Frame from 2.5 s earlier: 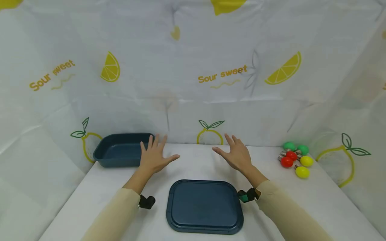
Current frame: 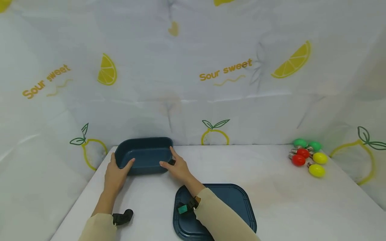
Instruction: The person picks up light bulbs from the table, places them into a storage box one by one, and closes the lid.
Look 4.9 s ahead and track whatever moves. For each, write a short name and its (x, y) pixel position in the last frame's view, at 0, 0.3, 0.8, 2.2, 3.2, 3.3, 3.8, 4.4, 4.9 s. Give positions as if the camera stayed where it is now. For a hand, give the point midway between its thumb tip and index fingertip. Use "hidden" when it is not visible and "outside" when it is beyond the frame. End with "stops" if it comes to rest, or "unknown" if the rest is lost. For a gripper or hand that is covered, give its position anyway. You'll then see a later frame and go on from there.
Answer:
dark blue storage box: (145, 155) (152, 156) (168, 156) (218, 154) stops
left hand: (126, 157) (133, 157) (150, 156) (201, 156) stops
right hand: (170, 155) (178, 154) (195, 154) (250, 155) (253, 155) (253, 156) (253, 157) (262, 155) (300, 153)

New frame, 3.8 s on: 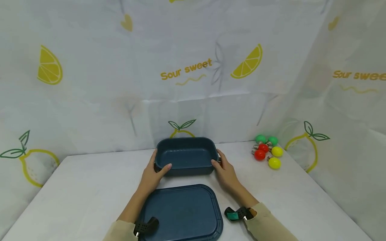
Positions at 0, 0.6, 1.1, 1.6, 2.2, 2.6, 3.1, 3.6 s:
yellow light bulb: (274, 163) (274, 163) (274, 161) (275, 160) (274, 161) (274, 161) (272, 157) (256, 143)
right hand: (219, 155) (227, 152) (260, 149) (275, 154) (277, 158) (278, 159) (277, 155) (259, 142)

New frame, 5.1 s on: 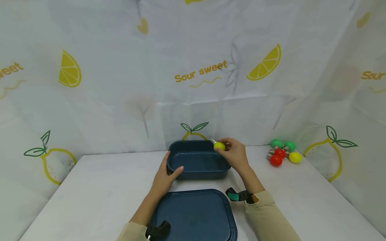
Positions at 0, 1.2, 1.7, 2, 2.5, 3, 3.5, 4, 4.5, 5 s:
yellow light bulb: (219, 146) (215, 153) (214, 155) (214, 156) (213, 157) (213, 156) (214, 155) (218, 155) stops
right hand: (222, 146) (218, 154) (218, 157) (218, 158) (217, 158) (217, 158) (215, 156) (223, 149) (244, 143) (263, 148)

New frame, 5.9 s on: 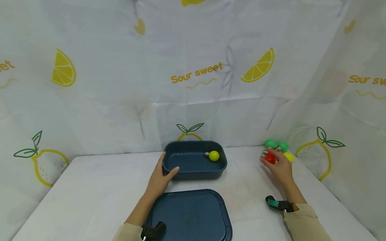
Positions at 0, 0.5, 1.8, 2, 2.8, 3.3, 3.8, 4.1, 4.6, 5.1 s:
red light bulb: (270, 159) (270, 161) (266, 157) (266, 155) (258, 152) (248, 151) (233, 148) (223, 145) (213, 150) (214, 155)
right hand: (270, 154) (271, 159) (267, 155) (268, 153) (258, 150) (251, 146) (238, 142) (229, 139) (218, 145) (219, 152)

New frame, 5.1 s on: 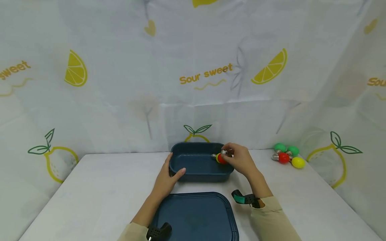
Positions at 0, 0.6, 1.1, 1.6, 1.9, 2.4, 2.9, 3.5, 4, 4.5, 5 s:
red light bulb: (222, 158) (222, 162) (221, 164) (221, 164) (218, 164) (210, 160) stops
right hand: (226, 154) (225, 158) (224, 160) (224, 160) (223, 159) (232, 150) (260, 147) (278, 150) (281, 155) (280, 158) (281, 160)

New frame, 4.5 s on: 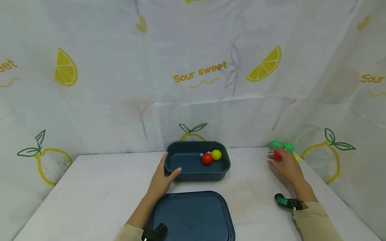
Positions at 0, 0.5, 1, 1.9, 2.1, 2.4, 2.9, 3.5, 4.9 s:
red light bulb: (277, 155) (276, 158) (276, 160) (276, 162) (272, 163) (263, 165) (253, 161) (229, 145) (214, 161)
right hand: (276, 156) (277, 157) (277, 160) (278, 154) (273, 156) (271, 155) (262, 153) (235, 140) (219, 158)

